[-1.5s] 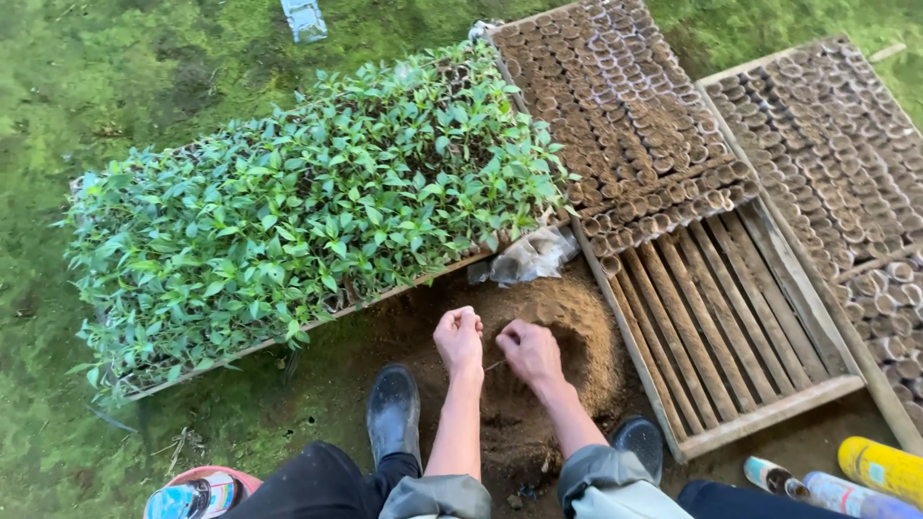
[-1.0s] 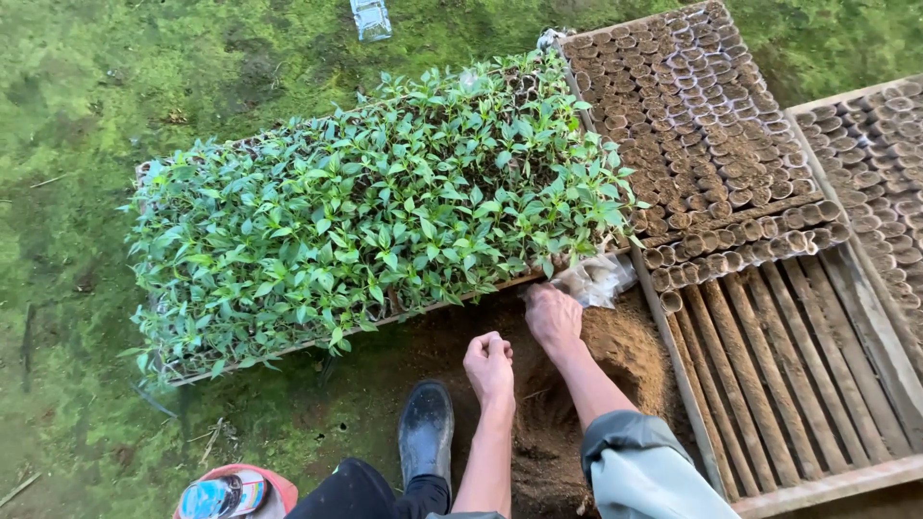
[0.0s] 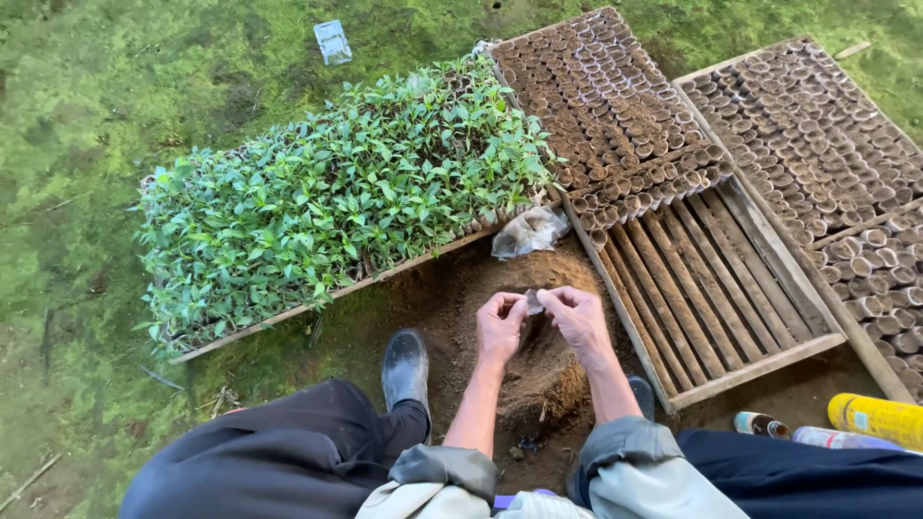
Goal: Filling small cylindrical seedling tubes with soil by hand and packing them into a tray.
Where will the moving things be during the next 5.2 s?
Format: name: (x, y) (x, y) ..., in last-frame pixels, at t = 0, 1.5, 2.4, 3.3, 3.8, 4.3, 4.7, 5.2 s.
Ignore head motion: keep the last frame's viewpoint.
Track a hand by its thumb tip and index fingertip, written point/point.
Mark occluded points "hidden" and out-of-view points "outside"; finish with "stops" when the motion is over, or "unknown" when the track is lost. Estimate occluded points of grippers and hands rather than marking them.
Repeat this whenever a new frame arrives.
small translucent plastic seedling tube: (532, 301) (530, 310) (533, 303) (527, 315) (525, 312) (511, 311) (497, 305) (509, 306)
left hand: (526, 304)/(527, 300) (518, 307)/(520, 312) (528, 314)/(530, 317) (524, 321)/(524, 325) (523, 323)/(521, 320) (505, 320)/(506, 323) (492, 314)/(493, 318) (500, 313)/(502, 316)
right hand: (538, 293)/(541, 299) (539, 307)/(535, 308) (534, 312)/(535, 313) (531, 322)/(533, 321) (524, 318)/(523, 315) (526, 315)/(535, 316) (508, 379)/(518, 362) (518, 314)/(523, 324)

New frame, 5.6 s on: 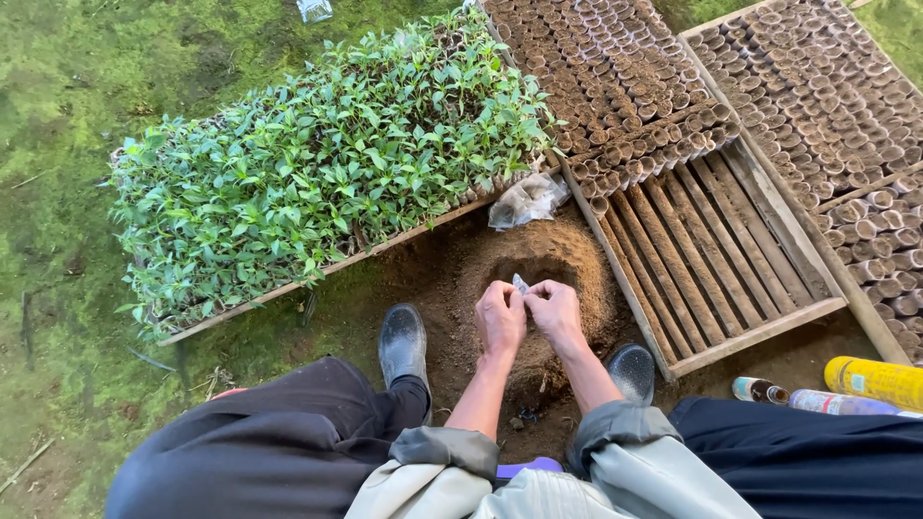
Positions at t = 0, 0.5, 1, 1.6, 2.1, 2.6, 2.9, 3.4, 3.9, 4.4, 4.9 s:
left hand: (518, 295)/(517, 299) (496, 278)/(514, 278) (503, 277)/(510, 284) (494, 277)/(503, 283) (494, 278)/(506, 279) (497, 279)/(510, 278) (522, 286)/(518, 284) (527, 293)/(523, 279) (524, 294)/(526, 284) (522, 288)/(522, 295) (509, 286)/(527, 290)
right hand: (524, 302)/(523, 299) (520, 301)/(522, 300) (522, 300)/(526, 299) (535, 280)/(533, 278) (534, 280)/(531, 276) (528, 297)/(530, 298) (529, 290)/(528, 288) (534, 285)/(535, 286) (537, 285)/(535, 287) (541, 299)/(537, 300) (537, 292)/(533, 293)

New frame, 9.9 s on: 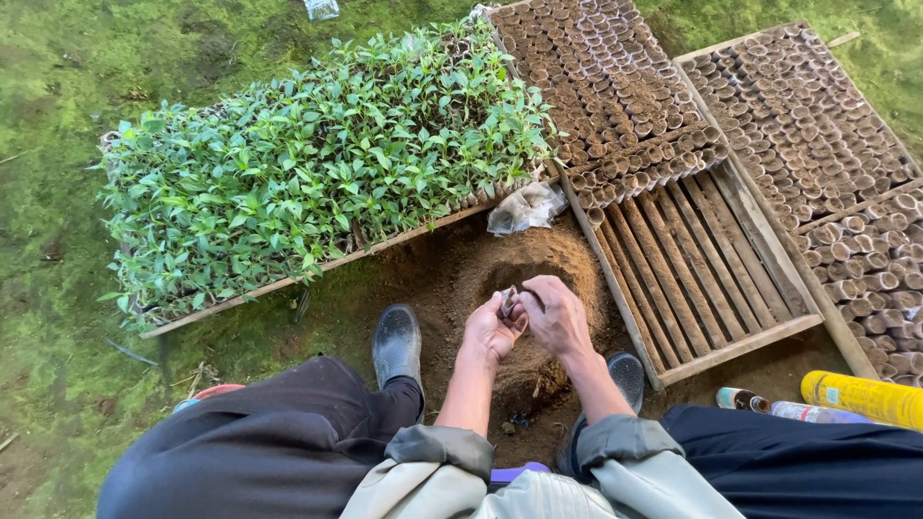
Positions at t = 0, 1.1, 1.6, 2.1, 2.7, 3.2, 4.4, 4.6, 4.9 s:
small translucent plastic seedling tube: (509, 304) (504, 283) (508, 287) (509, 286) (512, 288) stops
left hand: (495, 292)/(508, 295) (495, 281)/(507, 275) (495, 280)/(504, 276) (496, 279)/(505, 277) (498, 280)/(509, 277) (505, 281)/(515, 281) (505, 287)/(511, 280) stops
right hand: (524, 296)/(522, 289) (519, 349)/(515, 346) (537, 274)/(533, 268) (529, 276)/(523, 266) (531, 282)/(517, 276) (523, 290)/(515, 281) (530, 300)/(527, 296) (521, 304)/(522, 290) (522, 305)/(521, 301)

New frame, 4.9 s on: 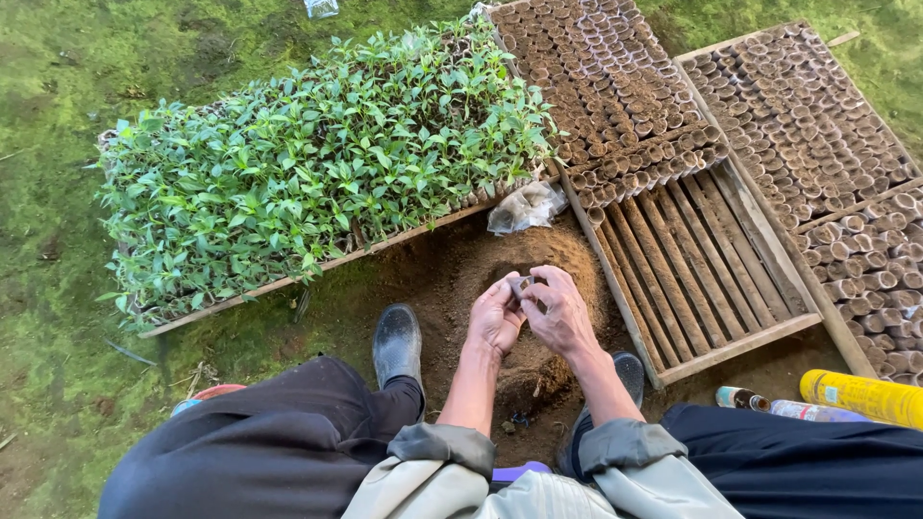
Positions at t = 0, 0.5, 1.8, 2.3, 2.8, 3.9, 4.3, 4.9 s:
small translucent plastic seedling tube: (519, 288) (510, 291) (513, 292) (514, 293) (513, 291) (507, 288) stops
left hand: (507, 282)/(511, 272) (495, 281)/(504, 274) (492, 281)/(501, 273) (496, 279)/(503, 275) (496, 281)/(505, 277) (487, 284)/(505, 284) (477, 279)/(497, 272) (484, 277)/(498, 269)
right hand: (525, 303)/(524, 299) (531, 306)/(542, 280) (536, 279)/(528, 272) (536, 282)/(528, 276) (533, 280)/(524, 275) (537, 287)/(535, 270) (494, 363)/(517, 342) (534, 306)/(535, 297)

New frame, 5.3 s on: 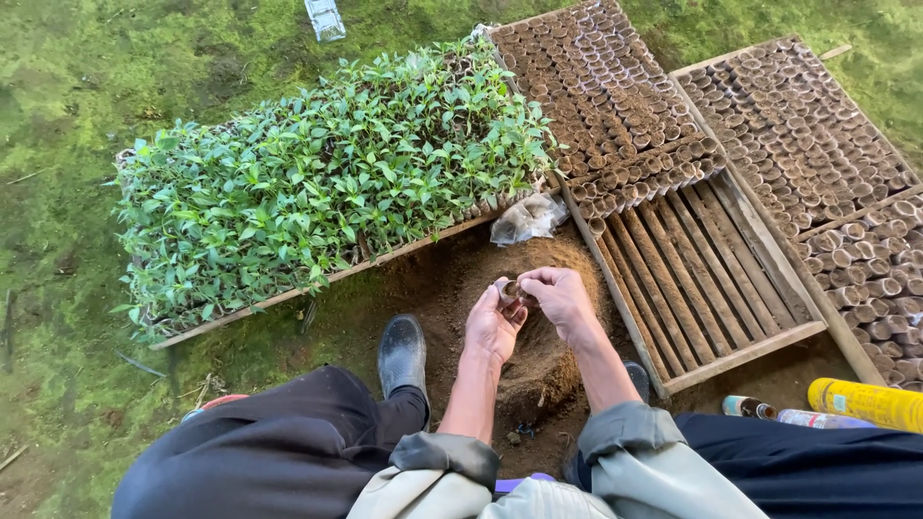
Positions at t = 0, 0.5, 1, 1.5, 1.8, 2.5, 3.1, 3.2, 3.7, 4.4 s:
right hand: (524, 283)/(521, 278) (520, 284)/(512, 279) (524, 302)/(513, 289) (522, 305)/(518, 302) (524, 283)/(526, 275) (508, 286)/(517, 278) (509, 373)/(522, 358) (514, 366)/(521, 361) (535, 297)/(534, 291) (523, 287)/(517, 278)

